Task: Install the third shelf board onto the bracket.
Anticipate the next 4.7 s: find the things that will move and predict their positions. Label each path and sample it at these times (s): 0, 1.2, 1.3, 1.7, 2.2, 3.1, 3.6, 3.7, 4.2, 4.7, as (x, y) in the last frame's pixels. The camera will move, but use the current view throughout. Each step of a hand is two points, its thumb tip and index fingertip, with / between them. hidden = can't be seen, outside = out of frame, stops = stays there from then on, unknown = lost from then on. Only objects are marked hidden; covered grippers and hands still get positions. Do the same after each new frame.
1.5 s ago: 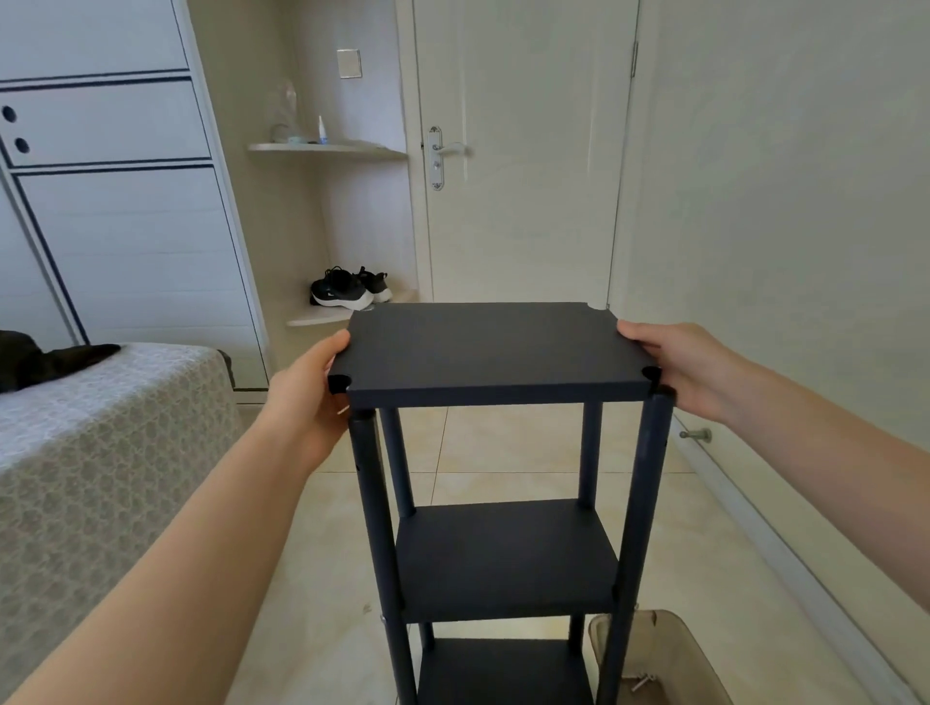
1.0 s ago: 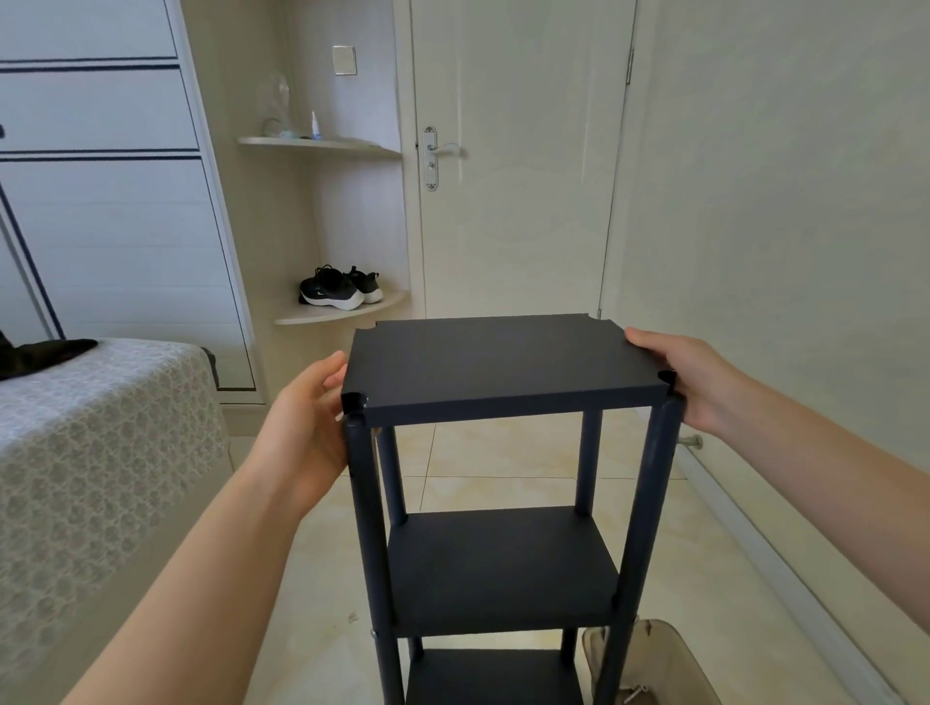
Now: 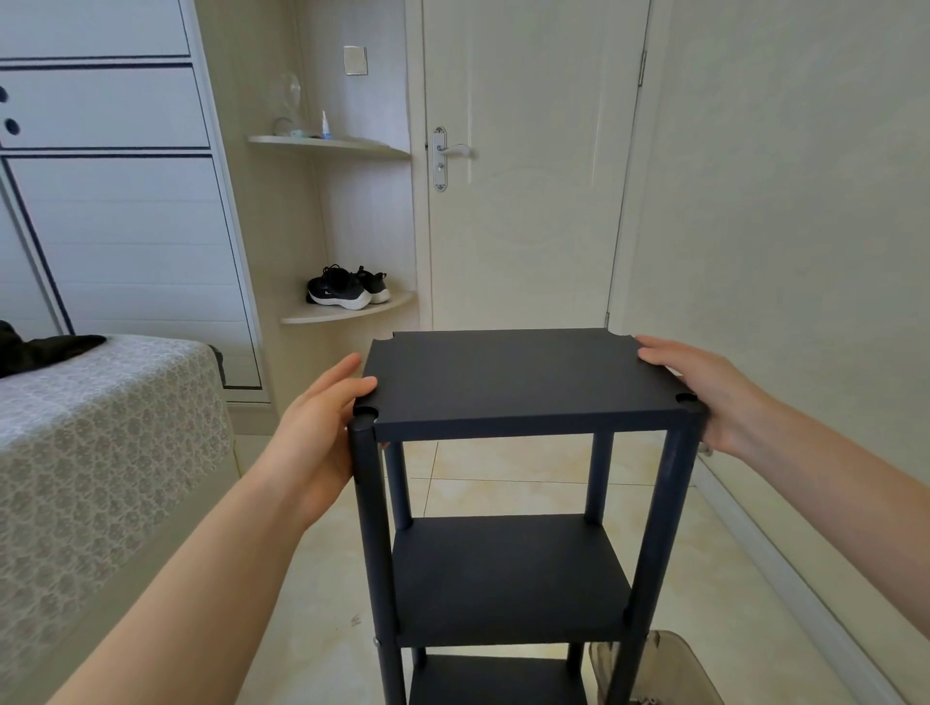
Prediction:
black shelf board: (520, 379) (513, 385) (514, 389) (512, 389) (513, 391) (508, 412) (511, 420) (511, 420) (505, 421) (472, 405)
black four-post shelf rack: (507, 576) (507, 576) (507, 576) (507, 576) (507, 576) (507, 576) (507, 576) (507, 576) (505, 572) (480, 554)
left hand: (373, 379)/(368, 349) (381, 382)/(376, 362) (383, 382)/(379, 365) (377, 381)/(377, 364) (377, 381)/(376, 362) (381, 409)/(377, 379) (401, 401)/(402, 421) (410, 413)/(406, 429) (401, 415)/(403, 419) (385, 410)/(389, 423)
right hand: (639, 352)/(629, 341) (631, 357)/(623, 367) (631, 362)/(624, 371) (627, 365)/(620, 373) (629, 373)/(619, 368) (627, 392)/(618, 382) (626, 396)/(615, 390) (627, 394)/(616, 391) (667, 420)/(640, 416) (635, 455)/(628, 453)

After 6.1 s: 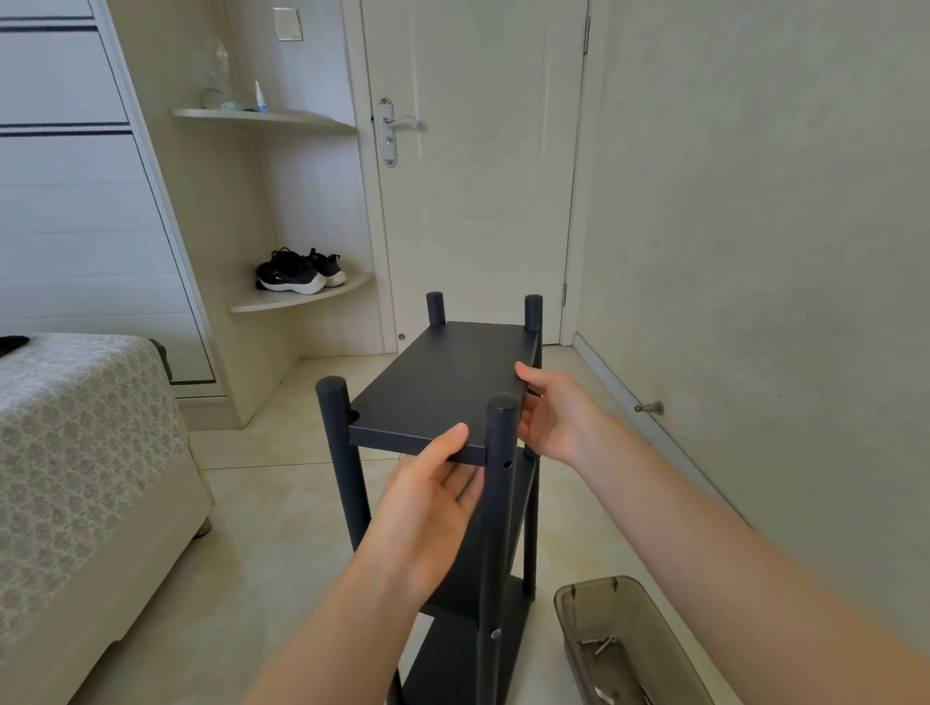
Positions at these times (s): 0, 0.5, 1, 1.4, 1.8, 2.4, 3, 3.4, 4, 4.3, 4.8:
black shelf board: (450, 378) (459, 381) (469, 384) (471, 389) (475, 399) stops
right hand: (505, 370)/(496, 376) (514, 374)/(505, 381) (555, 416)/(539, 430) (579, 592)/(576, 600) (603, 690)/outside outside outside outside outside/(534, 702) outside outside

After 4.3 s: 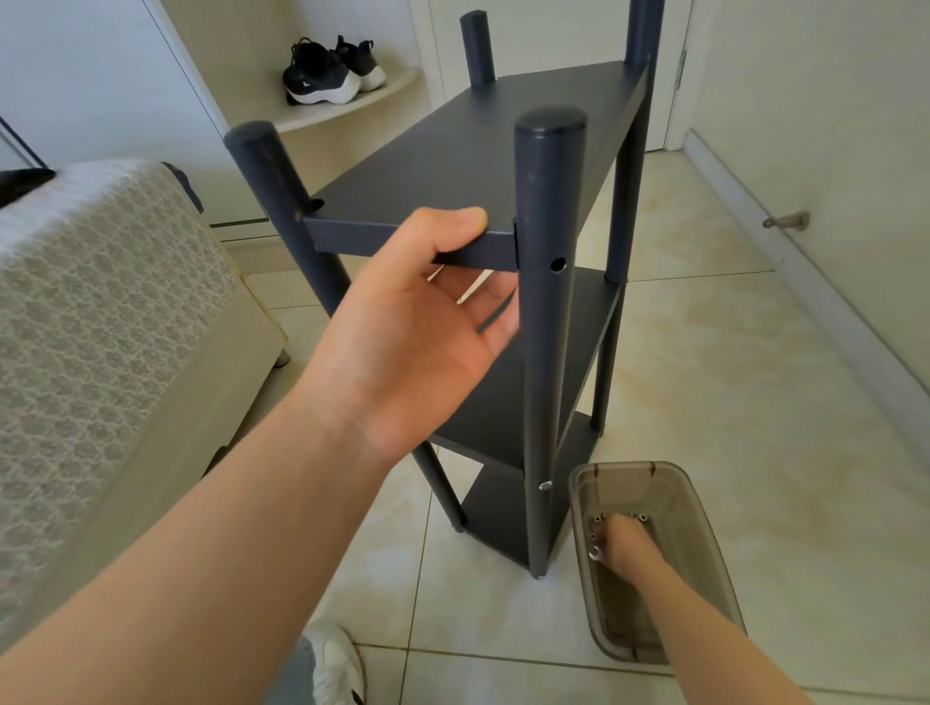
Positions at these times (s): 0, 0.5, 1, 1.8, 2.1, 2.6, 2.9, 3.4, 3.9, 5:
black shelf board: (480, 148) (483, 146) (485, 147) (480, 138) (478, 131) (482, 113) (481, 132) (478, 103) (476, 103) (462, 104)
silver bolt: hidden hidden hidden hidden hidden (618, 305) (618, 261) (608, 283) (603, 272) (579, 274)
left hand: (493, 231)/(474, 236) (498, 229)/(479, 240) (501, 229)/(478, 241) (508, 225)/(477, 241) (506, 218)/(481, 234) (506, 221)/(487, 230) (513, 227)/(505, 229) (517, 221)/(496, 232) (524, 223)/(503, 234) (501, 224)/(488, 237)
right hand: (600, 541)/(600, 542) (626, 536)/(617, 533) (644, 516)/(635, 546) (625, 525)/(624, 523) (609, 472)/(622, 473) (612, 305)/(641, 301) (608, 301)/(652, 276) (589, 320)/(631, 305) (566, 293)/(606, 278) (530, 294)/(574, 272)

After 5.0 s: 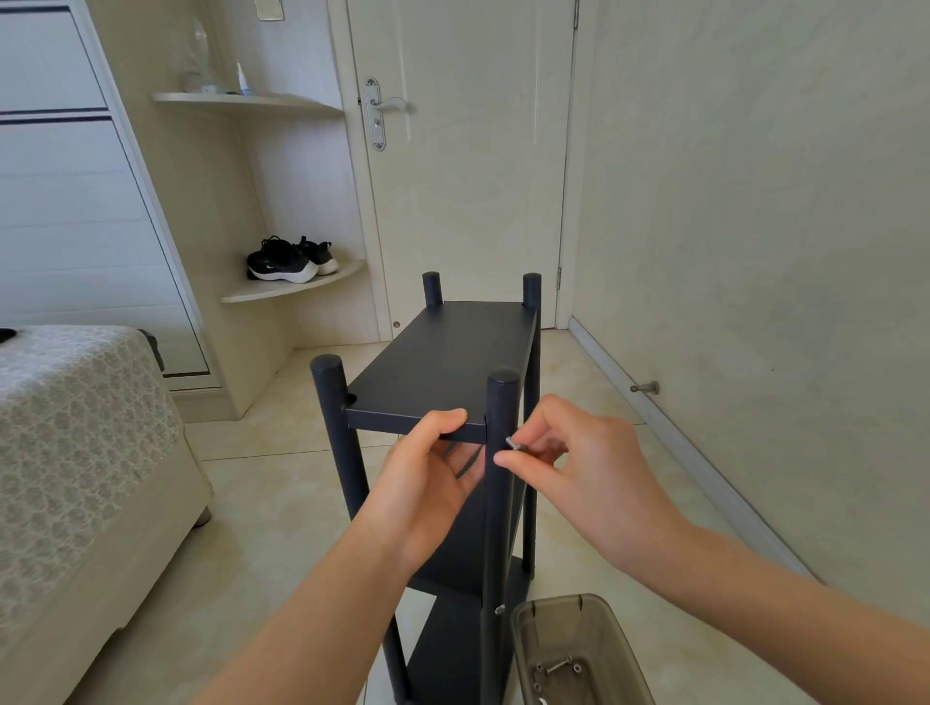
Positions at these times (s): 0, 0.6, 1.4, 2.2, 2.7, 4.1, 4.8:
black shelf board: (452, 358) (454, 358) (451, 358) (450, 359) (450, 359) (466, 374) (492, 378)
left hand: (471, 415)/(465, 423) (476, 414)/(469, 424) (474, 415)/(464, 425) (471, 419)/(470, 426) (472, 418)/(469, 422) (464, 422)/(445, 429) (465, 425)/(468, 424)
right hand: (491, 455)/(515, 446) (489, 448)/(522, 419) (482, 462)/(479, 362) (470, 453)/(474, 379) (499, 439)/(483, 379) (578, 648)/(576, 655) (572, 662)/(572, 660)

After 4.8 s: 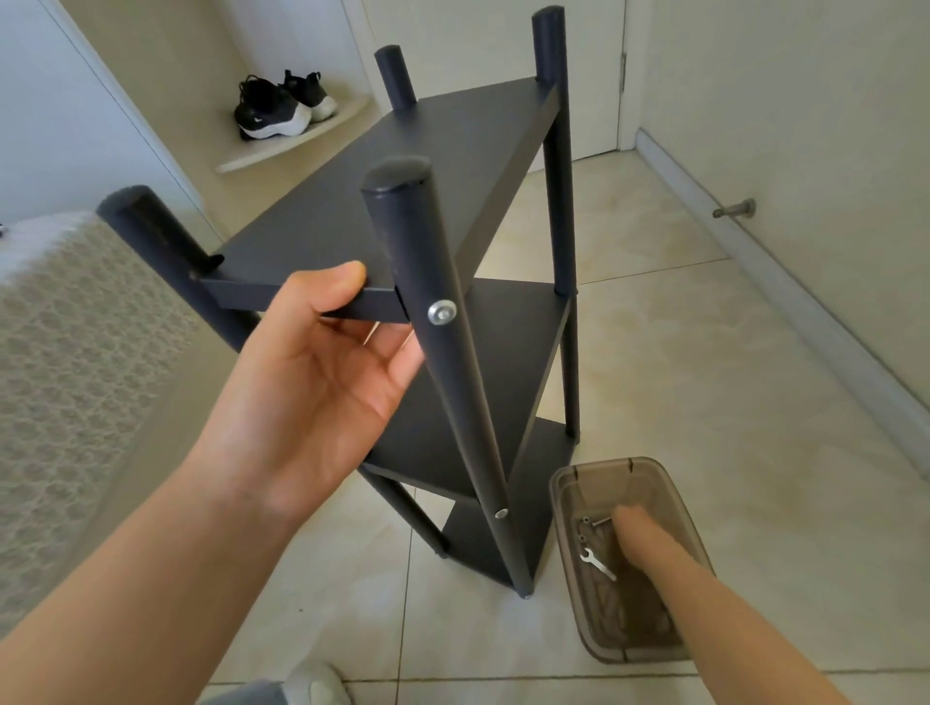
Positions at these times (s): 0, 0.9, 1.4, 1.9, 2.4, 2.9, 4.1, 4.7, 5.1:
black shelf board: (407, 186) (402, 191) (377, 182) (332, 174) (321, 163) (315, 164) (355, 171) (359, 166) (337, 173)
black four-post shelf rack: (468, 388) (468, 388) (468, 388) (468, 388) (468, 388) (468, 388) (468, 388) (468, 388) (450, 406)
small silver nut: hidden hidden hidden (539, 362) (521, 276) (506, 280) (436, 160) (449, 164) (431, 174)
left hand: (366, 282)/(375, 280) (366, 287)/(363, 280) (373, 280)/(355, 292) (372, 284)/(356, 290) (373, 286)/(346, 296) (361, 290)/(353, 293) (350, 275)/(377, 307) (485, 324)/(420, 156) (428, 302)/(441, 188)
right hand: (614, 522)/(615, 518) (621, 546)/(613, 541) (602, 470)/(595, 472) (539, 374)/(527, 353) (518, 267)/(485, 263) (513, 272)/(495, 266) (436, 140)/(420, 170) (447, 137)/(429, 174) (430, 153)/(404, 190)

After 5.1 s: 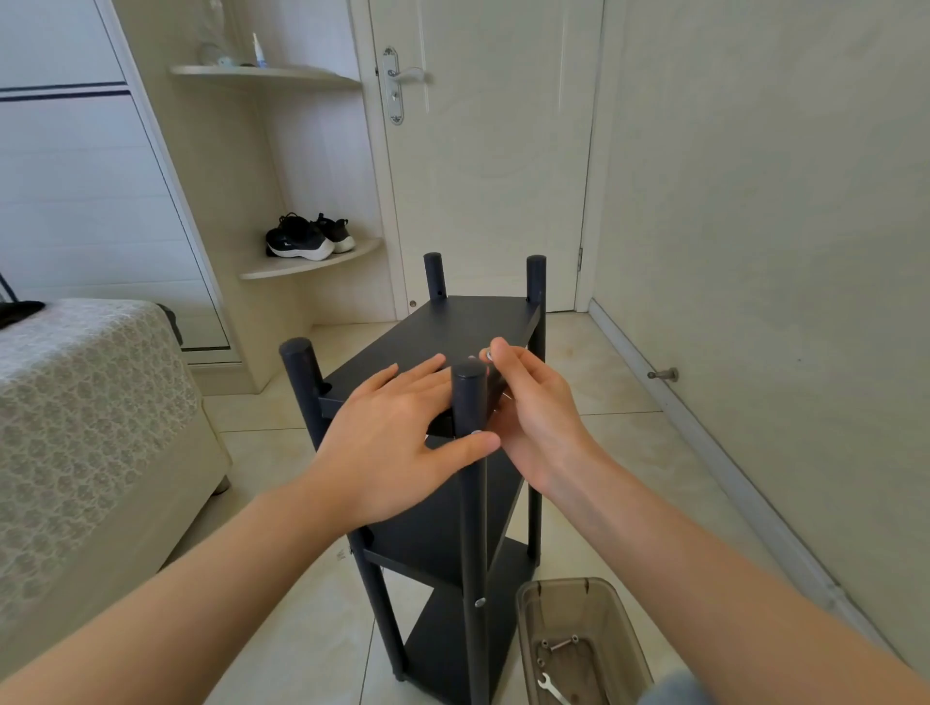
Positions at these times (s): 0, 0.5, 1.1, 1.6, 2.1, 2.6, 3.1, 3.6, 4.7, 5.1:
black shelf board: (442, 347) (363, 337) (203, 336) (161, 409) (200, 533) (211, 603) (209, 624) (210, 630) (207, 639) (209, 638)
black four-post shelf rack: (450, 506) (400, 493) (296, 474) (291, 506) (343, 540) (346, 575) (342, 585) (330, 588) stops
small silver nut: (490, 353) (400, 337) (242, 323) (170, 395) (204, 547) (213, 620) (216, 625) (203, 627) (219, 627) hidden
left hand: (497, 428)/(495, 362) (406, 397)/(415, 352) (244, 362)/(254, 335) (181, 433)/(187, 407) (200, 591)/(221, 576) (212, 680)/(214, 649) (224, 704)/(219, 678) outside/(209, 693) outside/(212, 638) outside/(234, 638)
right hand: (490, 342)/(474, 360) (402, 325)/(388, 342) (235, 309)/(232, 331) (165, 386)/(160, 403) (203, 539)/(202, 553) (210, 614)/(209, 625) (212, 622)/(214, 633) (198, 618)/(197, 637) (210, 618)/(214, 638) (244, 548)/(258, 552)

